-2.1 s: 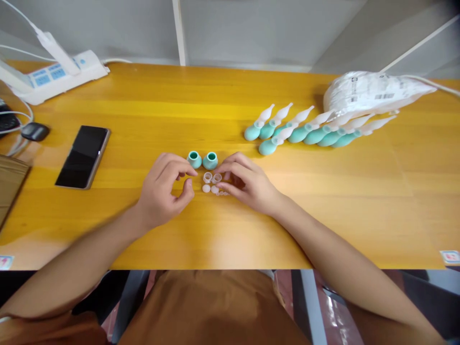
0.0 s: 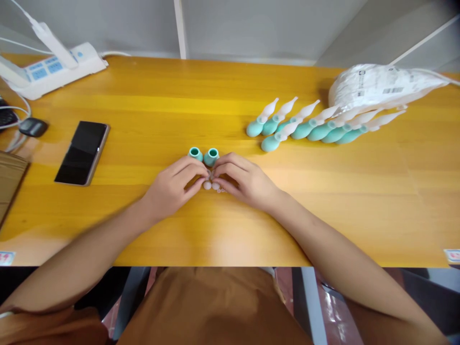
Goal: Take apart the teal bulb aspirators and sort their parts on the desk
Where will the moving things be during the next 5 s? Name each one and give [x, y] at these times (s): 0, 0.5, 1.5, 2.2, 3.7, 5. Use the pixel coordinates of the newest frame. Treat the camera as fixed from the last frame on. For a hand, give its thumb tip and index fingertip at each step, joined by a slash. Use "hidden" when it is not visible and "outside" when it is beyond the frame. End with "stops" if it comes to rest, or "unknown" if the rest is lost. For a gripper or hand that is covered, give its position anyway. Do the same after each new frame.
teal aspirator bulb: [270, 144] [270, 144] [271, 140] [205, 217] [202, 210] [202, 219]
white aspirator nozzle tip: [289, 129] [289, 129] hidden [237, 195] hidden [231, 212]
clear aspirator connector tube: [280, 136] [280, 136] [289, 128] [223, 205] [219, 201] [221, 216]
left hand: [204, 177]/[209, 178] [203, 177]/[208, 178] [193, 176]/[203, 180] [217, 222]/[224, 195] [209, 212]/[214, 205] [211, 221]/[218, 215]
right hand: [215, 182]/[212, 181] [217, 181]/[210, 176] [287, 126]/[289, 122] [230, 213]/[230, 189] [226, 201]/[226, 207] [244, 180]/[236, 186]

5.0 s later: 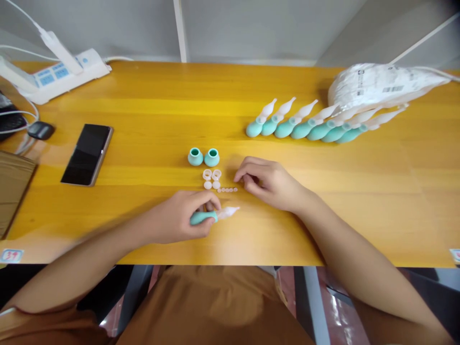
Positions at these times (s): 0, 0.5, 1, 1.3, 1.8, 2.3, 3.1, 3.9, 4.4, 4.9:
teal aspirator bulb: [203, 218] [202, 212] [197, 211] [187, 214] [193, 212] [191, 210] [196, 216] [198, 211] [198, 210] [202, 212]
white aspirator nozzle tip: [231, 211] [236, 198] [238, 202] [233, 197] [217, 206] [215, 205] [221, 214] [219, 208] [218, 206] hidden
clear aspirator connector tube: [221, 215] [223, 204] [222, 210] [206, 211] [208, 209] [205, 206] [213, 213] [212, 208] [212, 205] [217, 211]
left hand: [211, 220]/[218, 214] [220, 220]/[221, 203] [215, 220]/[224, 209] [214, 220]/[218, 203] [218, 210]/[214, 204] [217, 207]/[216, 203] [223, 215]/[224, 210] [217, 209]/[219, 208] [217, 206]/[218, 205] [224, 217]/[217, 204]
right hand: [244, 180]/[236, 185] [230, 214]/[230, 201] [240, 211]/[239, 202] [233, 212]/[233, 193] [217, 217]/[215, 203] [223, 209]/[220, 205] [223, 213]/[229, 217] [250, 190]/[247, 194] [246, 186]/[243, 190] [215, 228]/[219, 208]

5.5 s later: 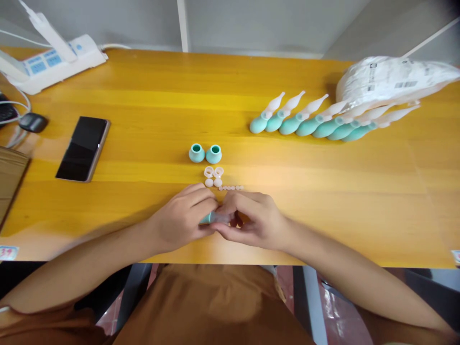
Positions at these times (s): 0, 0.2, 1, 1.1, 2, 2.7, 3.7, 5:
teal aspirator bulb: [207, 218] [208, 229] [206, 229] [206, 226] [206, 225] [206, 223] [194, 200] [195, 206]
white aspirator nozzle tip: hidden hidden [222, 240] [222, 237] [221, 234] [222, 231] [220, 200] [232, 182]
clear aspirator connector tube: [222, 218] [228, 227] [239, 168] [235, 170] [229, 174] stops
left hand: [225, 222]/[217, 218] [224, 234]/[220, 231] [222, 244]/[224, 241] [221, 240]/[223, 237] [221, 237]/[221, 235] [221, 234]/[221, 232] [221, 206]/[212, 200] [221, 212]/[214, 210]
right hand: [212, 230]/[227, 225] [217, 241]/[238, 231] [235, 171]/[241, 170] [233, 171]/[234, 170] [224, 181]/[227, 173] [221, 181]/[227, 173] [232, 204]/[227, 193] [234, 185]/[234, 186]

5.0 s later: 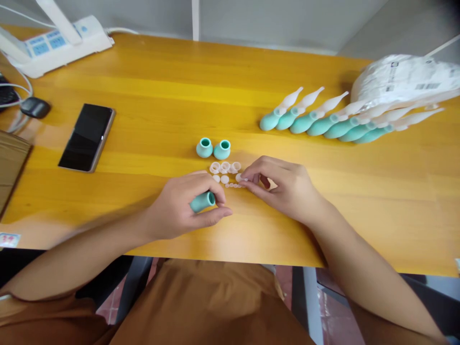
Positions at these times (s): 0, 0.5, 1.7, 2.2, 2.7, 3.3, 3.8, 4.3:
left hand: [230, 209]/[222, 207] [231, 207]/[222, 207] [230, 207]/[221, 207] [231, 207]/[221, 207] [230, 207]/[222, 206] [229, 207]/[222, 206] [227, 206]/[222, 202] [208, 213]/[223, 191]
right hand: [242, 182]/[243, 183] [233, 183]/[236, 182] [239, 170]/[230, 167] [255, 182]/[254, 181] [255, 186]/[256, 192] [256, 181]/[252, 183] [252, 187]/[254, 191] [249, 189]/[251, 185]

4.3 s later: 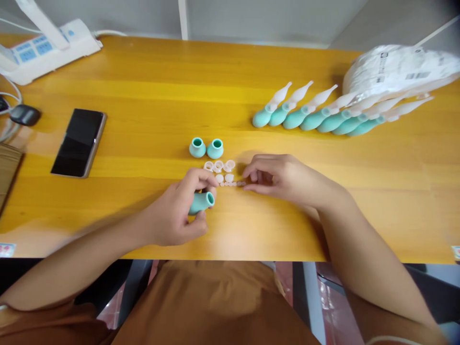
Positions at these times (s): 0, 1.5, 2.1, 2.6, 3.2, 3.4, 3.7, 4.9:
teal aspirator bulb: [201, 202] [232, 145] stops
teal bulb aspirator with nozzle: [280, 115] [280, 115] [280, 115] [280, 121] [206, 196] [194, 198] [195, 200] [212, 217]
left hand: [202, 213]/[216, 191] [219, 241]/[223, 250] [215, 232]/[220, 242] [214, 225]/[220, 235] [225, 223]/[220, 181] [218, 208]/[210, 187] [220, 206]/[215, 194] [222, 218]/[229, 208]
right hand: [244, 188]/[246, 183] [235, 144]/[230, 137] [308, 112]/[305, 76] [309, 105]/[303, 108] [254, 175]/[257, 171] [240, 189]/[243, 184] [230, 198]/[227, 190] [228, 204]/[233, 212]

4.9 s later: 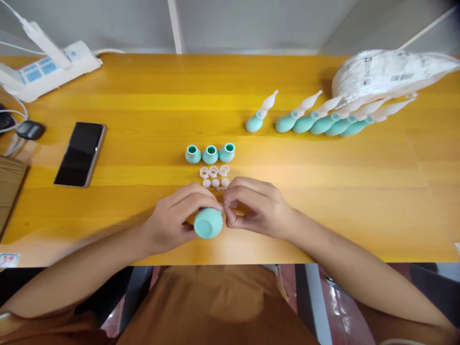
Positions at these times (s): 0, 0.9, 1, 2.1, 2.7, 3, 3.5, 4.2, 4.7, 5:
teal bulb aspirator with nozzle: [208, 221] [211, 228] [212, 230] [214, 231] [210, 225] [211, 233] [210, 258] stops
left hand: [218, 222]/[223, 212] [219, 222]/[227, 215] [220, 224]/[228, 216] [220, 225]/[226, 217] [218, 217]/[220, 214] [212, 218]/[210, 226] [207, 239]/[203, 245] stops
right hand: [223, 208]/[228, 216] [222, 207]/[225, 210] [221, 207]/[225, 210] [223, 206]/[226, 212] [226, 202]/[228, 209] [233, 198]/[231, 206] [234, 203]/[232, 211] [231, 200]/[226, 202] [226, 198]/[227, 200] [221, 196]/[220, 197]

